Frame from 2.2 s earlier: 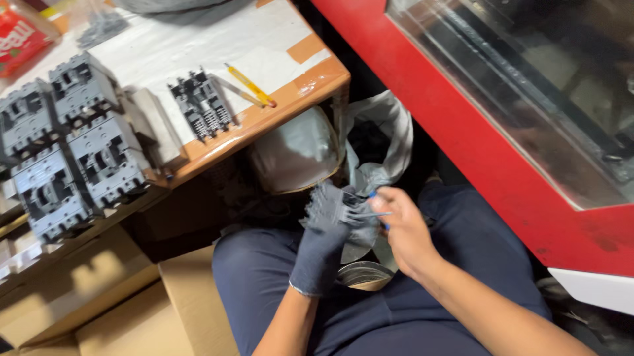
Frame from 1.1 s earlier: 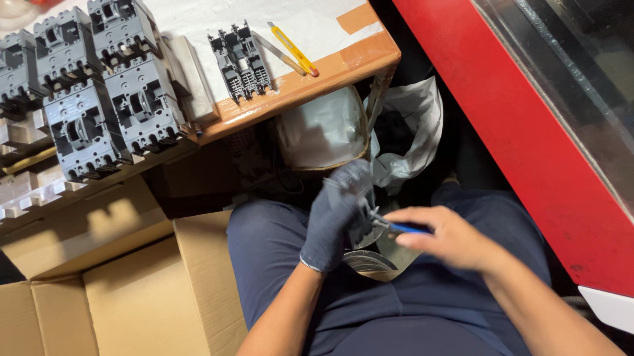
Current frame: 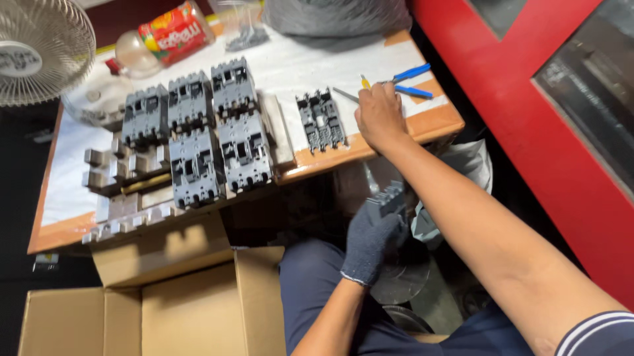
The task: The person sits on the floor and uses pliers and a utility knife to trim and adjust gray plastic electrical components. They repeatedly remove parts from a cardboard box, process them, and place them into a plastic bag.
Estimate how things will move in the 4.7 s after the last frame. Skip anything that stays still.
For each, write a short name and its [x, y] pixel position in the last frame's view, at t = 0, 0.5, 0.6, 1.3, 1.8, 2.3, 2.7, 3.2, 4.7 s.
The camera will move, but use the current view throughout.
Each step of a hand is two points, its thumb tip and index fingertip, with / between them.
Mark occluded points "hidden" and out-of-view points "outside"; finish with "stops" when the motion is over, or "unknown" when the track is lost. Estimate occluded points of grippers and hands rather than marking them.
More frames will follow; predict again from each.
gray plastic breaker housing: [387, 205] [324, 102] [328, 100] [350, 110] [349, 109] [351, 104] [345, 114] [350, 106] [345, 113]
gray plastic breaker housing: [321, 121] [290, 91] [288, 87] [298, 83] stops
flat metal file: [351, 97] [455, 191] [446, 214] [374, 156] [360, 135] [367, 138] [358, 139] [378, 177] [370, 159]
left hand: [396, 217]/[394, 202] [331, 102]/[328, 93] [335, 106]/[335, 95] [354, 121]/[358, 102] [356, 122]/[358, 103] [357, 118]/[358, 99] [355, 122]/[354, 100] [353, 119]/[353, 97] [349, 118]/[346, 99]
right hand: [359, 108]/[362, 102] [461, 192]/[442, 201] [453, 211]/[435, 218] [381, 161]/[376, 175] [366, 148]/[368, 163] [366, 140]/[363, 155] [361, 151]/[363, 162] [379, 178]/[377, 190] [377, 167]/[376, 180]

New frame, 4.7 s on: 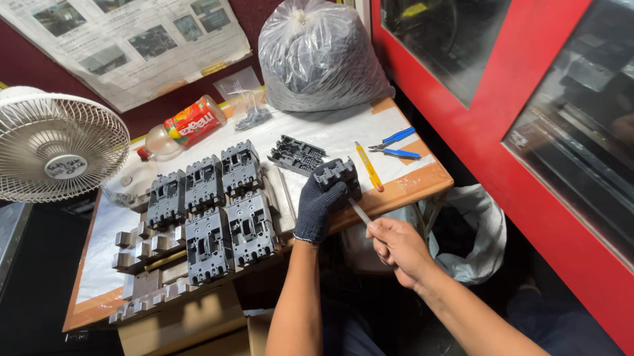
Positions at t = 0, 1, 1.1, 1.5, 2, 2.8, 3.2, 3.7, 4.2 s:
gray plastic breaker housing: [338, 179] [332, 168] [336, 172] [341, 174] [332, 179] [374, 282] [404, 312] [407, 317] [402, 308]
flat metal file: [367, 220] [349, 194] [351, 194] [365, 213] [407, 244] [346, 158] stops
yellow utility knife: [369, 167] [369, 167] [369, 167] [369, 167] [369, 167] [387, 158] [436, 273] outside outside
left hand: [341, 185]/[338, 165] [341, 177]/[338, 158] [343, 178]/[338, 156] [343, 179]/[339, 160] [340, 187]/[330, 165] [358, 262]/[370, 255] [378, 273]/[404, 277] [372, 284]/[400, 276] [370, 282]/[395, 272]
right hand: [375, 225]/[375, 239] [355, 207]/[354, 216] [355, 203]/[355, 211] [358, 206]/[359, 217] [408, 251]/[403, 258] [386, 176]/[385, 166] [416, 283]/[413, 277] outside/[440, 346] outside/[425, 355]

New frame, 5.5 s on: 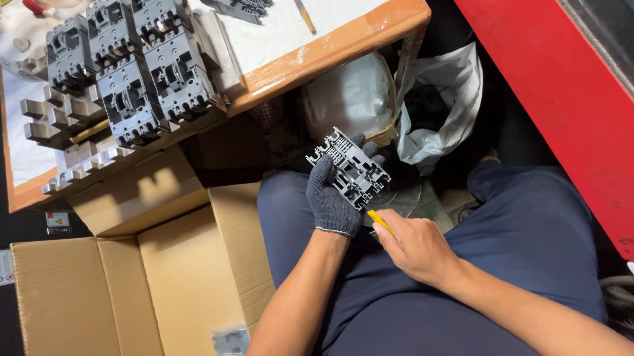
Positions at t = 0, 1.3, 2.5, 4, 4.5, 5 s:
gray plastic breaker housing: [351, 168] [347, 174] [363, 178] [360, 180] [352, 180] [351, 179]
yellow utility knife: [378, 221] [396, 194] [419, 194] [383, 219] [409, 217] [400, 212]
left hand: [326, 159]/[354, 139] [314, 157]/[348, 148] [342, 181]/[363, 138] [338, 163]/[372, 147] [325, 163]/[352, 143] [326, 165]/[349, 141]
right hand: [378, 231]/[379, 222] [400, 204]/[398, 183] [400, 205]/[398, 185] [387, 223]/[386, 221] [402, 220]/[397, 207] [406, 218]/[394, 196]

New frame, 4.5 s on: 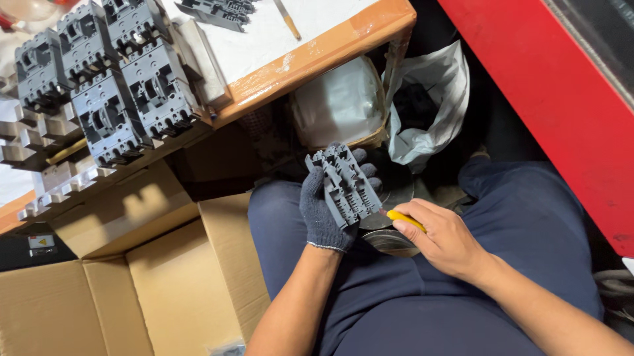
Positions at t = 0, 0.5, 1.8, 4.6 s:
gray plastic breaker housing: [344, 185] [343, 184] [352, 190] [32, 103]
yellow utility knife: [404, 220] [395, 215] [426, 213] [410, 165]
left hand: [316, 170]/[342, 147] [317, 172]/[339, 145] [320, 193]/[337, 135] [16, 62]/[21, 64]
right hand: [397, 224]/[391, 210] [401, 221]/[388, 199] [413, 223]/[407, 204] [404, 158]/[403, 139]

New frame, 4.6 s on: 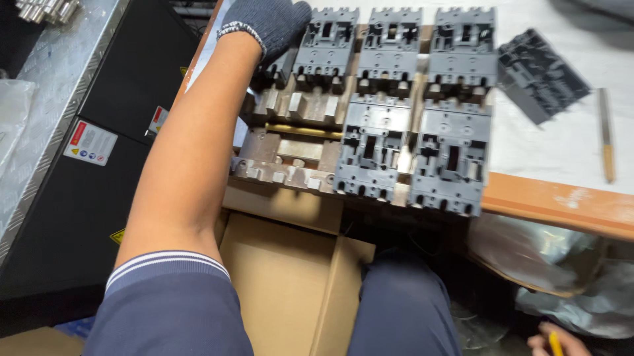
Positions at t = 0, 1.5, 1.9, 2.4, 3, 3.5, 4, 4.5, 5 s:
gray plastic breaker housing: [280, 61] [267, 65] stops
gray plastic breaker housing: [372, 148] [350, 140] [364, 233] outside outside outside outside [478, 352] [471, 334]
yellow utility knife: [555, 343] [585, 140] stops
small clear plastic bag: hidden [547, 246] outside outside outside outside outside [516, 339] [498, 321]
left hand: [292, 17]/[290, 18] [358, 142]/[323, 86] [366, 243]/[359, 170] outside outside outside outside outside/[487, 332] [466, 343]/[476, 328]
right hand: [562, 339]/[570, 315] [572, 246]/[565, 245] outside outside outside outside outside outside outside

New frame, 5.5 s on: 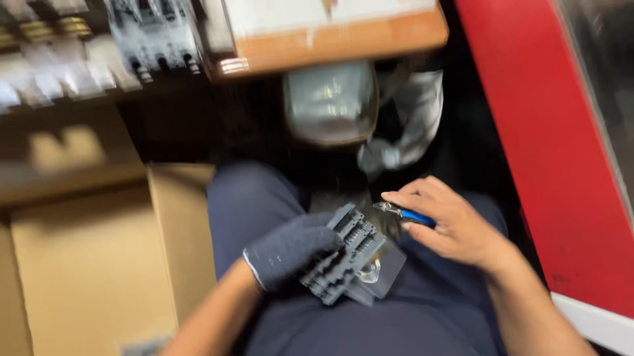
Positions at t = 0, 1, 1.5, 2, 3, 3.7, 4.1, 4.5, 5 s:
gray plastic breaker housing: [344, 253] [353, 293] [357, 288] [356, 286] [354, 285] [353, 266] [347, 258] [346, 254] [350, 235]
blue-handled cutting pliers: [406, 214] [420, 285] [422, 290] [419, 288] [413, 292] [424, 268] [465, 246] [449, 244] [393, 207]
small clear plastic bag: [374, 269] [385, 316] [382, 318] [376, 319] [363, 315] [369, 308] [371, 295] [374, 289] [393, 267]
left hand: [336, 238]/[356, 231] [342, 279]/[362, 282] [354, 273]/[361, 279] [360, 269]/[361, 276] [358, 267]/[365, 273] [353, 255]/[358, 258] [344, 245]/[354, 245] [339, 247]/[353, 247] [357, 226]/[376, 219]
right hand: [409, 228]/[388, 196] [434, 309]/[413, 293] [430, 312]/[409, 303] [436, 308]/[412, 303] [435, 307]/[408, 305] [439, 289]/[415, 282] [456, 267]/[451, 242] [439, 261]/[438, 235] [379, 229]/[380, 204]

